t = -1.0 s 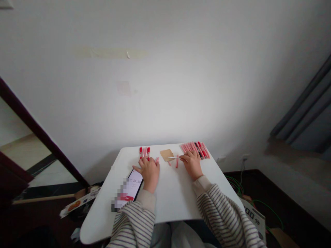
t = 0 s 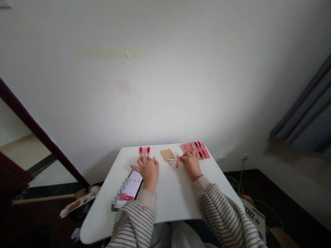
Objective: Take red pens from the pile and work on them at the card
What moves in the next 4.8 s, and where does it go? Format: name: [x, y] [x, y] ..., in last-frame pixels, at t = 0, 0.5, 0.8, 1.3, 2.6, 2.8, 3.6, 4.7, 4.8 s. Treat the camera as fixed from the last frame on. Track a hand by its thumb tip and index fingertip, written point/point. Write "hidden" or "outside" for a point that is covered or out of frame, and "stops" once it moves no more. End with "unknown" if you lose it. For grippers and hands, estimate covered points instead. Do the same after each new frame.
white pen refill: [173, 160] [172, 160] [171, 160] [169, 159] [160, 161] stops
small pink pen piece: [170, 164] [170, 164] [170, 164] [170, 164] [170, 164] [170, 164] [172, 163] [174, 158] [174, 158]
left hand: [154, 159]/[151, 161] [160, 162]/[159, 159] [163, 162]/[163, 162] [159, 164]/[158, 163] [161, 167]/[156, 160] [163, 169]/[156, 159] [164, 168]/[158, 158] [168, 162]/[167, 161] [168, 162]/[167, 161]
right hand: [179, 159]/[178, 158] [179, 159]/[178, 159] [179, 159]/[177, 159] [179, 158]/[176, 157] [177, 159]/[172, 157] [181, 160]/[176, 156] [173, 163]/[170, 163] [177, 159]/[176, 158] [177, 159]/[175, 159]

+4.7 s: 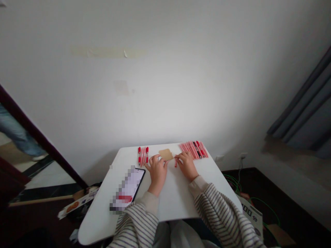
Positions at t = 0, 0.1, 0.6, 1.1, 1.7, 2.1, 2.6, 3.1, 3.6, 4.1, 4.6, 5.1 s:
white pen refill: [159, 158] [159, 158] [159, 158] [159, 158] [159, 158] [159, 158] [159, 158] [159, 158] [159, 158] [159, 159] [169, 160] [169, 162]
pink pen clicker section: [176, 164] [176, 164] [176, 164] [176, 164] [174, 163] [174, 159] [173, 161] [177, 157] [178, 156] [177, 158] [177, 156] [174, 162]
left hand: [167, 162]/[166, 162] [167, 162]/[166, 161] [169, 163]/[169, 162] [170, 163]/[171, 163] [167, 161]/[166, 161] [167, 162]/[167, 161] [168, 161]/[168, 163] [165, 162]/[164, 160] [160, 165]/[158, 163] [158, 164]/[157, 161] [163, 162]/[164, 163] [166, 162]/[166, 164]

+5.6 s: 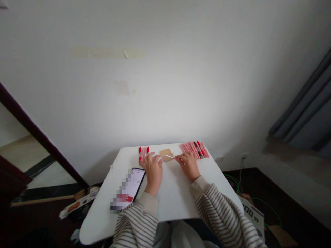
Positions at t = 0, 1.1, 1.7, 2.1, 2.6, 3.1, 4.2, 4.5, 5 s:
pink pen barrel: hidden hidden hidden hidden hidden [162, 162] [161, 160] [165, 162] [169, 162]
left hand: [162, 159]/[160, 156] [154, 162]/[155, 161] [158, 161]/[159, 161] [159, 161]/[161, 161] [164, 163]/[165, 163] [162, 162]/[160, 159] [159, 161]/[159, 159] [162, 161]/[163, 160] [165, 162]/[167, 162]

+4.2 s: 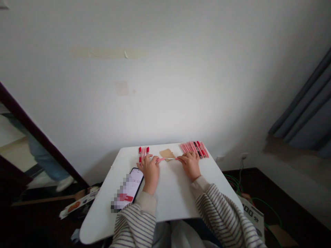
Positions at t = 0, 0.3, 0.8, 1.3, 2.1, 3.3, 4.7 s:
pink pen barrel: [161, 160] [165, 161] [169, 162] [169, 162] [169, 161] [170, 161] [174, 160]
left hand: [159, 161]/[159, 159] [162, 161]/[163, 160] [165, 162]/[167, 161] [165, 162]/[166, 161] [165, 161]/[165, 161] [164, 160]/[164, 162] [169, 163]/[169, 160]
right hand: [179, 158]/[177, 158] [176, 160]/[175, 159] [176, 160]/[174, 160] [175, 161]/[174, 160] [175, 160]/[176, 159] [176, 160]/[177, 156] [188, 152]/[187, 153]

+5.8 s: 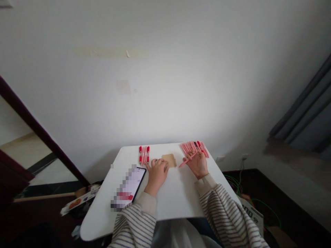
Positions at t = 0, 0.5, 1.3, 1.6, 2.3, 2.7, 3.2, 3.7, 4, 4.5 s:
pink pen barrel: [188, 160] [184, 155] [185, 154] [183, 154] [184, 154] [188, 154] [189, 159] [183, 155] [173, 159] [172, 159]
tan card: [169, 161] [171, 164] [175, 166] [175, 166] [176, 166] [170, 156] stops
left hand: [168, 168]/[169, 163] [168, 170]/[170, 167] [172, 172]/[172, 166] [173, 172]/[172, 165] [172, 172]/[172, 166] [168, 162]/[169, 157] [167, 161]/[168, 156] [169, 161]/[168, 156] [169, 160]/[169, 155] [165, 159]/[165, 157]
right hand: [199, 148]/[192, 154] [192, 149]/[186, 151] [179, 156]/[177, 158] [178, 156]/[176, 158] [180, 155]/[179, 156] [186, 152]/[184, 152] [200, 147]/[192, 158] [183, 154]/[179, 153] [176, 161]/[174, 160] [181, 160]/[178, 159]

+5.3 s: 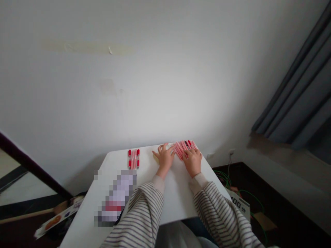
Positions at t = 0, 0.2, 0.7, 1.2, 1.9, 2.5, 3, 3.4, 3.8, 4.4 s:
red capped pen: [138, 158] [138, 158] [138, 158] [138, 158] [138, 155] [159, 156] [161, 161] stops
left hand: [175, 151]/[175, 147] [178, 151]/[179, 148] [174, 152]/[174, 147] [145, 161]/[143, 159] [138, 163]/[135, 162] [153, 160]/[153, 160] [155, 163]/[155, 161] [155, 162]/[156, 166] [155, 162]/[156, 164] [157, 163]/[156, 162]
right hand: [184, 153]/[182, 152] [185, 152]/[183, 152] [185, 152]/[184, 151] [165, 159]/[164, 156] [163, 161]/[161, 159] [170, 157]/[167, 149] [170, 158]/[169, 157] stops

